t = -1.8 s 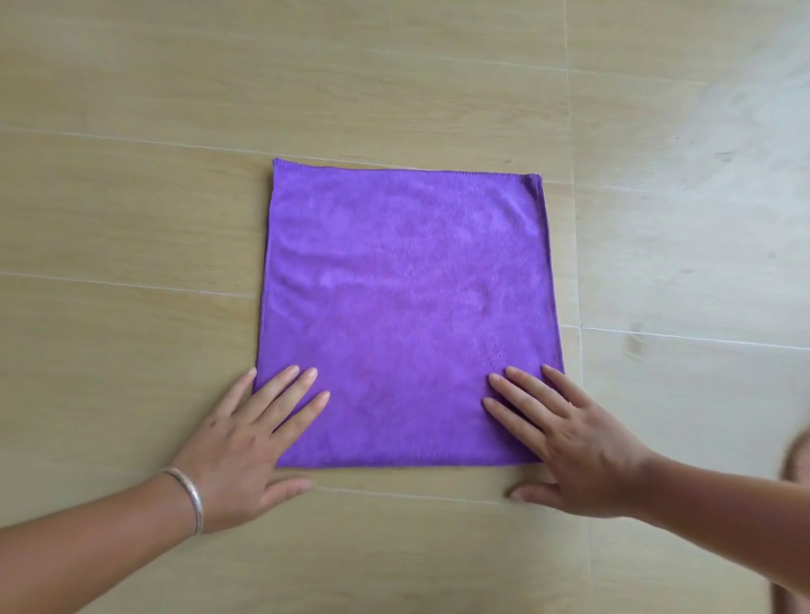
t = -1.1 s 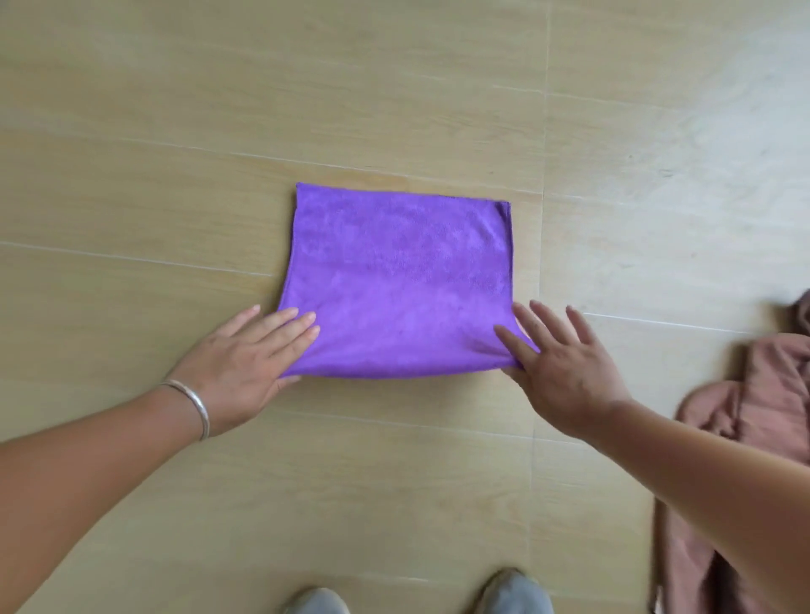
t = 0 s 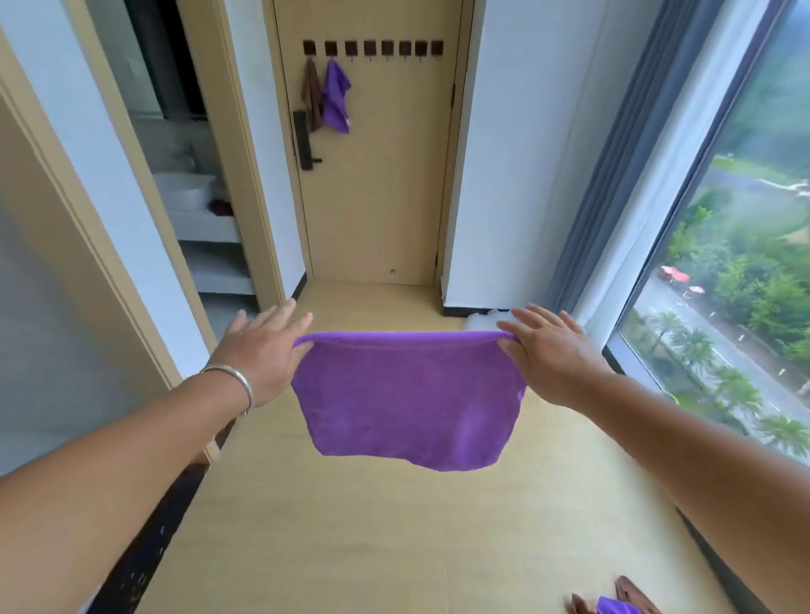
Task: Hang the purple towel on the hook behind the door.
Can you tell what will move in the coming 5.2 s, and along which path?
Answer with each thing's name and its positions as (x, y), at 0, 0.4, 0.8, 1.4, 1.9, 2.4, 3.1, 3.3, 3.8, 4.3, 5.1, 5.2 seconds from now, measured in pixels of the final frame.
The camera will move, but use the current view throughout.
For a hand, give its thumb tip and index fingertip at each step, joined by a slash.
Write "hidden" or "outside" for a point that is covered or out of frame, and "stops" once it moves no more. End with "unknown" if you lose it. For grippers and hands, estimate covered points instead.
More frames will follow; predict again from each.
purple towel: (411, 398) (451, 291) (469, 263) (374, 167) (357, 145) (379, 137) (343, 115) (335, 114) (342, 107) (349, 97) (342, 89) (342, 87)
left hand: (308, 335)/(308, 310) (303, 131)/(303, 113) (288, 83)/(285, 88) (267, 59)/(272, 46) (282, 74)/(285, 59) (317, 80)/(318, 68) (299, 83)/(299, 74) (295, 79)/(296, 72) (309, 79)/(311, 72) (320, 76)/(320, 69) (321, 69)/(326, 67) (318, 68)/(328, 66)
right hand: (502, 336)/(497, 322) (600, 142)/(582, 157) (614, 77)/(587, 105) (479, 53)/(476, 77) (429, 68)/(428, 61) (424, 80)/(421, 75) (379, 77)/(380, 83) (371, 76)/(373, 82) (373, 78)/(375, 83) (373, 71)/(376, 76) (367, 66)/(369, 69) (366, 63)/(368, 67)

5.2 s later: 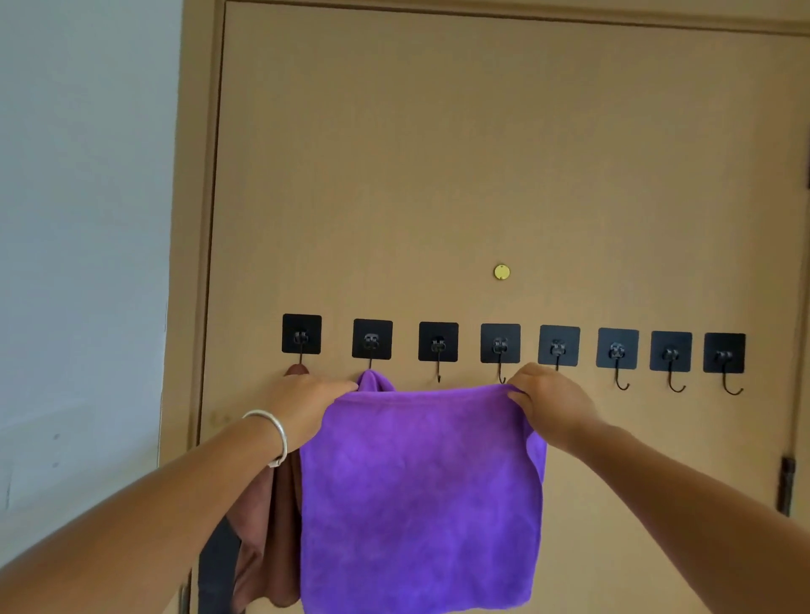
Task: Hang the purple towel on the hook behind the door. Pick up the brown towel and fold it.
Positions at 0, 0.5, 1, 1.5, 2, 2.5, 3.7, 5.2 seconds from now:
purple towel: (421, 501) (436, 447) (437, 469) (439, 482) (449, 485) (449, 485) hidden hidden
left hand: (319, 397)/(361, 387) (344, 360)/(383, 360) (390, 399)/(392, 400) (421, 445)/(404, 438) (541, 404)/(544, 366) (766, 462)/(772, 406) unknown
right hand: (511, 385)/(508, 392) (521, 364)/(491, 365) (473, 394)/(468, 392) (459, 460)/(454, 424) (575, 418)/(581, 381) outside unknown

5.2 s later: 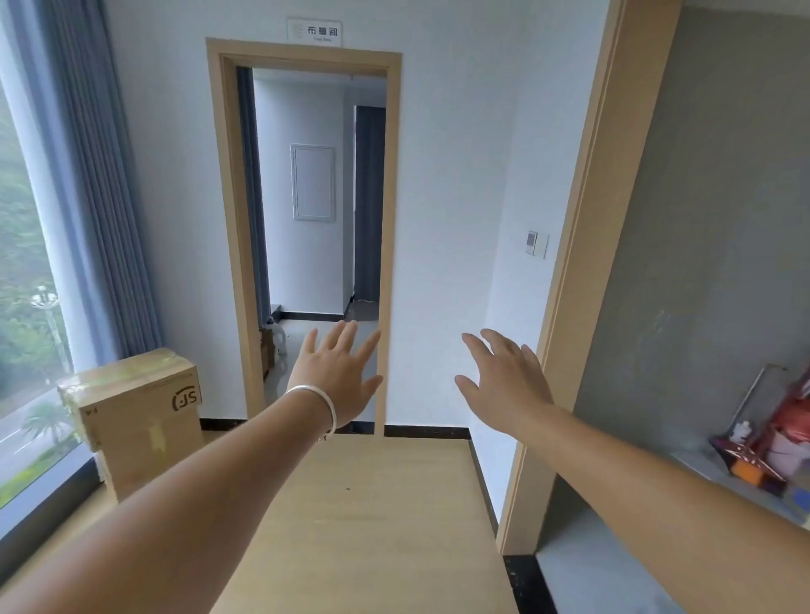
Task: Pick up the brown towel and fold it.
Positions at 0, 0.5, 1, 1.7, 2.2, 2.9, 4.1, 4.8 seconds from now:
brown towel: (203, 553) (203, 553) (203, 553) (203, 553) (203, 553) (203, 553) (198, 562) (193, 473)
left hand: (383, 371)/(378, 323) (394, 313)/(389, 281) (409, 296)/(406, 273) (339, 279)/(333, 263) (216, 307)/(200, 292) (200, 445)/(178, 447) (240, 516)/(223, 515) (177, 466)/(172, 468)
right hand: (461, 370)/(467, 331) (446, 307)/(450, 283) (447, 290)/(451, 279) (370, 274)/(371, 266) (247, 296)/(240, 288) (216, 416)/(203, 416) (244, 510)/(233, 512) (181, 455)/(177, 455)

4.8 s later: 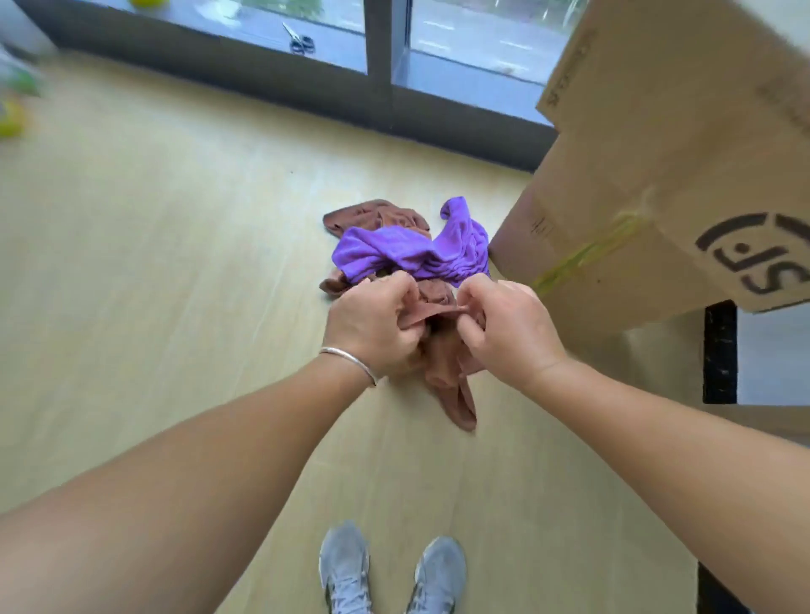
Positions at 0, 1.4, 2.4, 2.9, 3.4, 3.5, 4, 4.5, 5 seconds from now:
brown towel: (443, 354) outside (288, 501) (289, 465) (261, 449) (247, 444) (240, 445) (228, 456) (168, 543)
left hand: (418, 320)/(411, 307) outside (246, 596)/(249, 600) (260, 491)/(232, 484) (228, 478)/(198, 470) (218, 475)/(188, 470) (285, 517)/(259, 506) (252, 536)/(242, 534) outside
right hand: (466, 318)/(464, 307) outside (313, 426)/(316, 428) (262, 439)/(244, 431) (240, 431)/(219, 418) (228, 428)/(207, 416) (313, 442)/(287, 430) (298, 428)/(286, 415) (139, 449)/(127, 414)

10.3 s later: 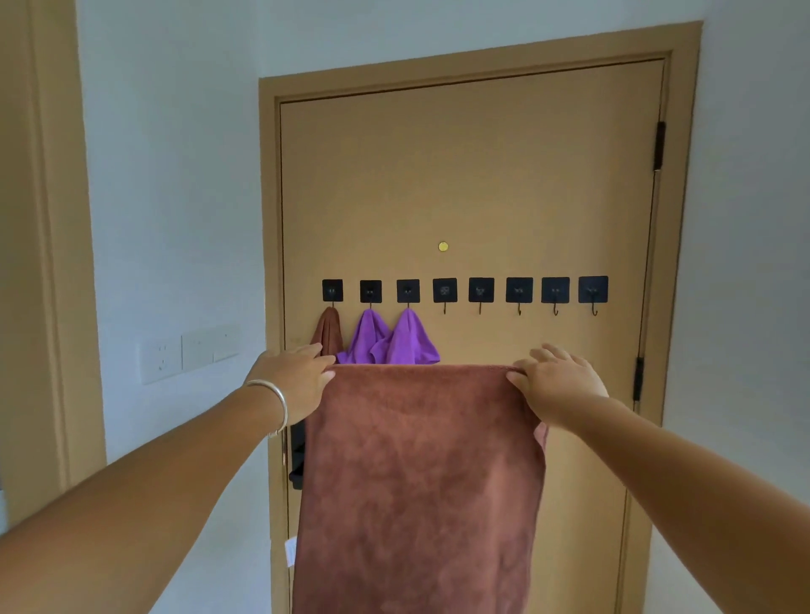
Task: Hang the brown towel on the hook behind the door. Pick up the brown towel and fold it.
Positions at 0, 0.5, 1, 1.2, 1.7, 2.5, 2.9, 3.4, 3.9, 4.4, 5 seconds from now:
brown towel: (420, 491) (404, 405) (410, 371) (419, 354) (431, 336) (441, 370) (441, 362) (441, 362) hidden hidden hidden
left hand: (331, 368)/(335, 352) (356, 339)/(362, 328) (379, 318)/(383, 310) (379, 309)/(392, 298) (402, 304)/(415, 294) (429, 360)/(434, 357) (458, 311)/(464, 305) (561, 335)/(571, 311) (647, 371)/(671, 340) (772, 547)/outside unknown
right hand: (510, 371)/(512, 363) (474, 345)/(481, 345) (480, 322)/(486, 325) (484, 305)/(484, 307) (482, 300)/(467, 289) (451, 362)/(451, 346) (495, 339)/(487, 333) (614, 352)/(616, 327) (716, 403)/(746, 361) outside unknown

